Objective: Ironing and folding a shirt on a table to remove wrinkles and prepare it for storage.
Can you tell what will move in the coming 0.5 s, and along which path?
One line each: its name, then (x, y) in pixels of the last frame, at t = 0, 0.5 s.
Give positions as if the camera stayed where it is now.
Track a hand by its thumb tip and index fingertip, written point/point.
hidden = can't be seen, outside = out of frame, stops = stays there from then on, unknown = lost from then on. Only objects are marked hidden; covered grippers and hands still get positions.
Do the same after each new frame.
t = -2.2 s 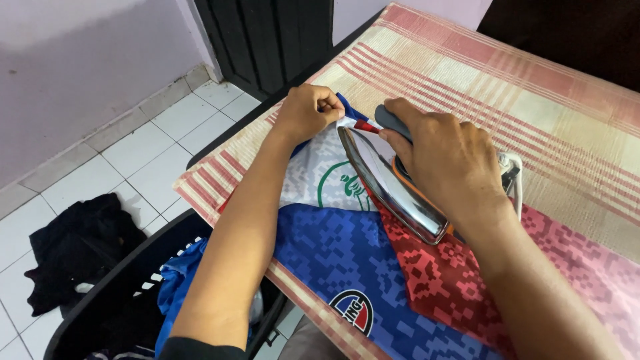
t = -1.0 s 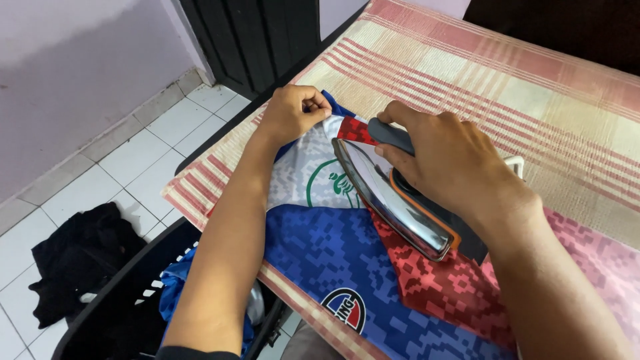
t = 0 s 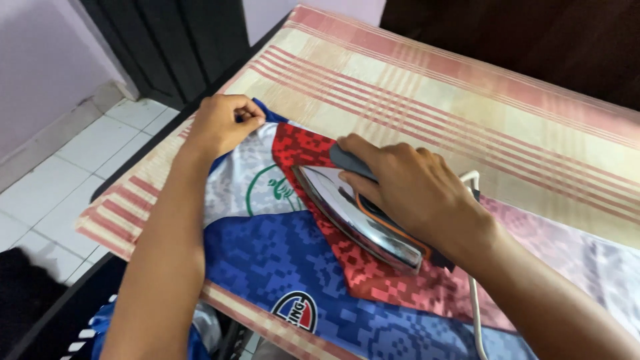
chrome clothes iron with grey handle: (372, 210) (499, 287)
red, blue and white patterned jersey: (385, 282) (424, 294)
left hand: (258, 121)/(262, 121) (348, 152)/(347, 152)
right hand: (344, 175)/(345, 148) (479, 264)/(478, 219)

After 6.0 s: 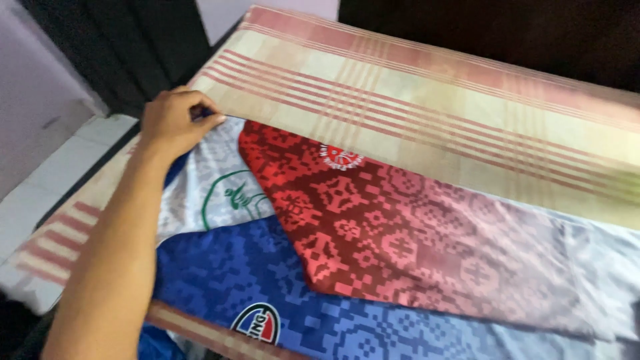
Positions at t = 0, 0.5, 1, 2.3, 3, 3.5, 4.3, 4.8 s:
red, blue and white patterned jersey: (390, 255) (365, 268) (372, 269) (383, 273) (327, 273) (282, 259) (270, 255) (284, 251)
left hand: (219, 119)/(215, 111) (317, 222)/(319, 180) (349, 264)/(342, 221) outside/(609, 297) (424, 197)/(473, 166) (210, 159)/(263, 147) (165, 220)/(98, 170) (94, 268)/(112, 220)

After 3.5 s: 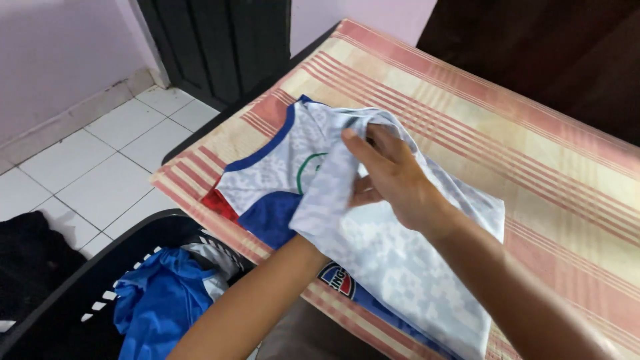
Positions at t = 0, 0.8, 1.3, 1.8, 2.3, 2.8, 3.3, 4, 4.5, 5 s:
red, blue and white patterned jersey: (370, 225) (359, 220) (369, 220) (361, 216) (399, 220) (452, 244) (445, 241) (440, 240) (441, 236) (437, 232)
left hand: (319, 134)/(358, 135) (295, 169)/(240, 122) (240, 192)/(254, 160) (424, 339)/(442, 299) outside/(493, 358) outside (414, 144)/(391, 130) (386, 149)/(392, 128) (396, 165)/(401, 129) (373, 176)/(400, 166)
right hand: (340, 127)/(351, 132) (366, 148)/(354, 131) (456, 177)/(448, 167) (489, 197)/(485, 196) (519, 202)/(529, 213) (569, 220)/(584, 236) (567, 214)/(559, 207) (555, 216)/(556, 219) (543, 221)/(542, 211) (535, 220)/(532, 213)

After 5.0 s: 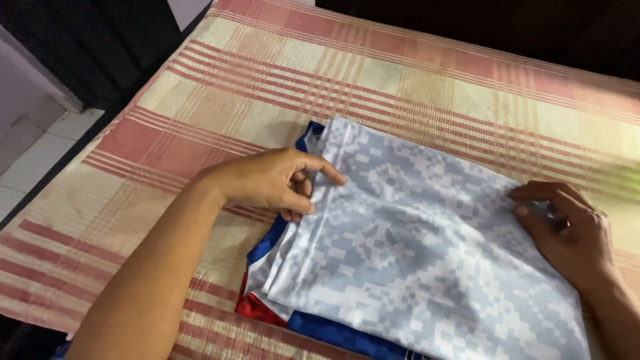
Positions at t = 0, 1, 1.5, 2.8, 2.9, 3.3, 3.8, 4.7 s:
left hand: (312, 215)/(346, 186) (291, 262)/(324, 240) (312, 294)/(307, 273) (279, 289)/(288, 301) (278, 294)/(286, 303) (340, 318)/(319, 286) (374, 200)/(376, 144) (426, 246)/(423, 166)
right hand: (519, 207)/(515, 198) (515, 206)/(510, 199) (506, 335)/(506, 310) outside outside (549, 352)/(541, 327) (512, 226)/(507, 180) (491, 250)/(489, 194)

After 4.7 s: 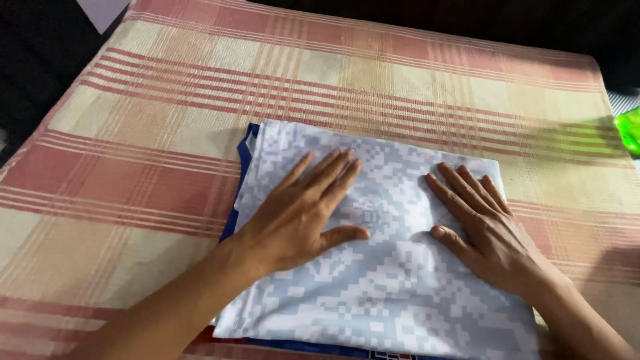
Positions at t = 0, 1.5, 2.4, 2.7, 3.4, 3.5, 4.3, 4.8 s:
chrome clothes iron with grey handle: hidden outside (433, 178) (430, 180) (430, 178) (428, 174) (425, 172) (430, 179)
left hand: (366, 240)/(359, 159) (354, 298)/(392, 242) (348, 332)/(394, 295) (351, 329)/(395, 291) (349, 334)/(393, 292) stops
right hand: (434, 231)/(428, 176) outside (448, 145)/(455, 138) (451, 149)/(451, 138) (453, 142)/(450, 136) (454, 141)/(448, 132) (452, 133)/(446, 129) (455, 148)/(445, 135)

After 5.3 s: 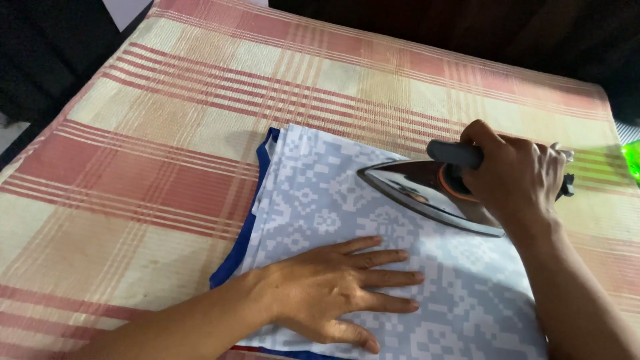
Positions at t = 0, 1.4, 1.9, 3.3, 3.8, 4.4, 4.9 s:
chrome clothes iron with grey handle: (447, 190) (398, 172) (390, 166) (371, 165) (370, 178) (364, 191) (400, 193)
left hand: (374, 350)/(416, 308) (369, 345)/(413, 313) (370, 339)/(415, 312) (370, 343)/(417, 311) (309, 154)/(318, 153) (292, 155)/(302, 135) (291, 162)/(299, 134)
right hand: (476, 156)/(471, 147) (418, 130)/(411, 125) (391, 139)/(401, 120) (364, 129)/(383, 108) (362, 150)/(371, 121) (367, 170)/(370, 141) (398, 168)/(414, 136)

